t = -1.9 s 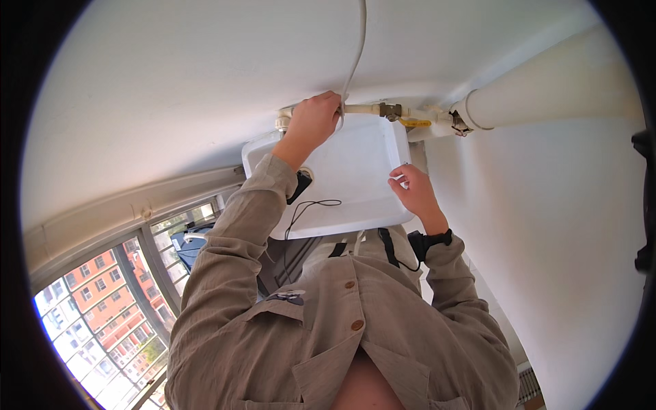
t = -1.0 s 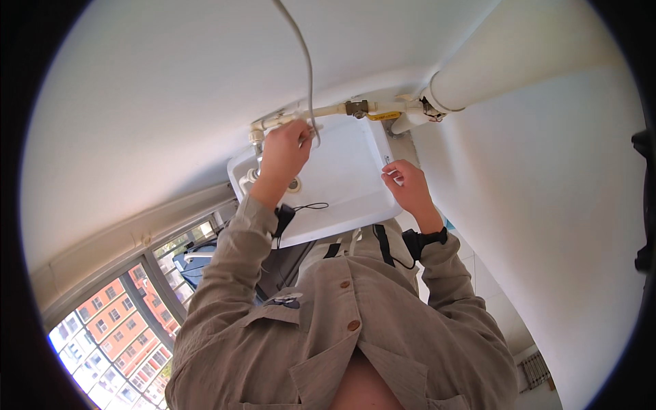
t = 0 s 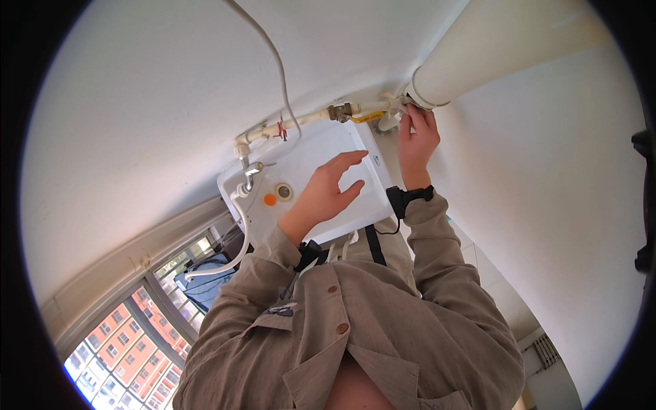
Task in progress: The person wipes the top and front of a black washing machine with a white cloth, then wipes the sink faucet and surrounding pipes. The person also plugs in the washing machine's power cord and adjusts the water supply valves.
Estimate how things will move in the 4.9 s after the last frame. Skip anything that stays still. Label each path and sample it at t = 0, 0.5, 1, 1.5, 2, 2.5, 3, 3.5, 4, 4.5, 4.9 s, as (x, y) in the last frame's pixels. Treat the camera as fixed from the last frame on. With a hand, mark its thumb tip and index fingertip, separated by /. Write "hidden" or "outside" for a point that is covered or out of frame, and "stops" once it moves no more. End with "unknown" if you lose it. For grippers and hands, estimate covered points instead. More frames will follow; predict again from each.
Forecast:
crumpled white cloth: (398, 105) (384, 128) (366, 99) (376, 106) (371, 106) (364, 103) (374, 107) (376, 108) (373, 106) (366, 110) (369, 113)
left hand: (360, 184)/(366, 151) (353, 186)/(358, 166) (350, 192)/(353, 176) (346, 191)/(348, 175) (341, 196)/(343, 180) (337, 198)/(340, 183) (336, 196)/(339, 182) (335, 198)/(338, 183) (333, 201)/(335, 187) stops
right hand: (404, 116)/(404, 106) (391, 128)/(386, 121) (375, 106)/(374, 99) (374, 113)/(375, 101) (370, 113)/(372, 107) (361, 111)/(367, 98) (367, 115)/(370, 108) (374, 113)/(374, 110) (372, 111)/(373, 107) (354, 116)/(356, 104) (356, 122)/(359, 106)

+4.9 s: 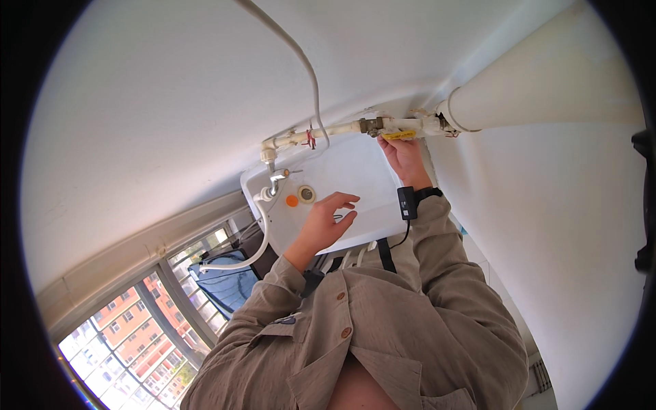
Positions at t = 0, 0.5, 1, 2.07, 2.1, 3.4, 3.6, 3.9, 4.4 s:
crumpled white cloth: (400, 125) (387, 119) (401, 126) (395, 116) (396, 116) (413, 130) (417, 123) (412, 127) (419, 129)
left hand: (354, 215)/(357, 201) (359, 217)/(363, 204) (354, 214)/(358, 200) (338, 229)/(341, 216) (338, 230)/(341, 217) (311, 248)/(316, 235) stops
right hand: (386, 133)/(390, 117) (384, 124)/(386, 114) (388, 132)/(387, 121) (390, 119)/(389, 109) (389, 117)/(388, 107) (405, 123)/(408, 119) (411, 122)/(415, 118) (410, 124)/(411, 119) (408, 129)/(413, 118)

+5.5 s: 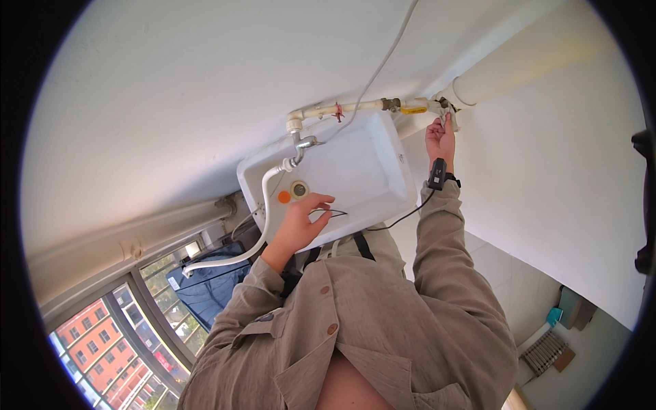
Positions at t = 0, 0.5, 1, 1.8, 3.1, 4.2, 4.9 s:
crumpled white cloth: (447, 116) (459, 156) (461, 190) (478, 99) (469, 132) (448, 75) (452, 95)
left hand: (329, 215)/(332, 201) (387, 231)/(405, 194) (441, 206)/(437, 195) (341, 283)/(335, 266) (463, 154)/(469, 134) (443, 88)/(442, 88) (445, 105)/(447, 102)
right hand: (446, 115)/(442, 112) (458, 173)/(454, 131) (460, 199)/(461, 187) (467, 97)/(465, 100) (468, 137)/(465, 131) (472, 173)/(465, 170) (469, 179)/(462, 178)

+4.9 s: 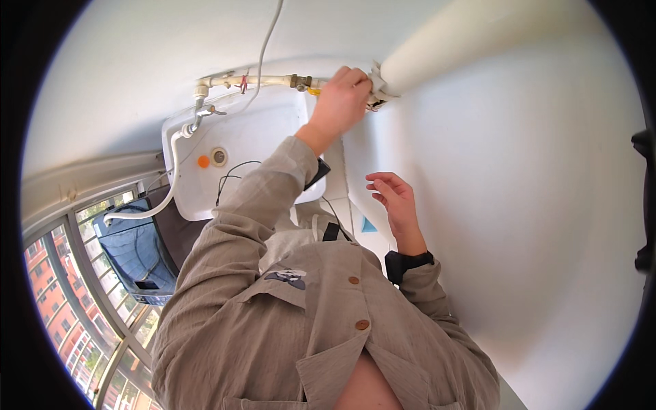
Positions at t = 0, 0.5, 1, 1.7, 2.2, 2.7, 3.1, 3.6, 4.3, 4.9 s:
crumpled white cloth: (376, 82) (366, 74) (381, 57) (385, 130) (411, 83) (381, 104) (354, 124) (365, 123) hidden hidden
left hand: (365, 92)/(368, 89) (348, 76)/(357, 67) (371, 60)/(379, 59) (373, 135)/(377, 129) (343, 152)/(348, 137) (309, 165)/(313, 155) (331, 145)/(336, 125) (360, 136)/(375, 107) (423, 68)/(428, 69) (404, 64)/(409, 66)
right hand: (376, 181)/(370, 177) (375, 182)/(370, 177) (376, 187)/(373, 181) (385, 151)/(389, 139) (414, 81)/(416, 76) (406, 89)/(404, 81) (360, 125)/(353, 124) (376, 110)/(370, 111) (362, 182)/(355, 179) (362, 199)/(356, 194)

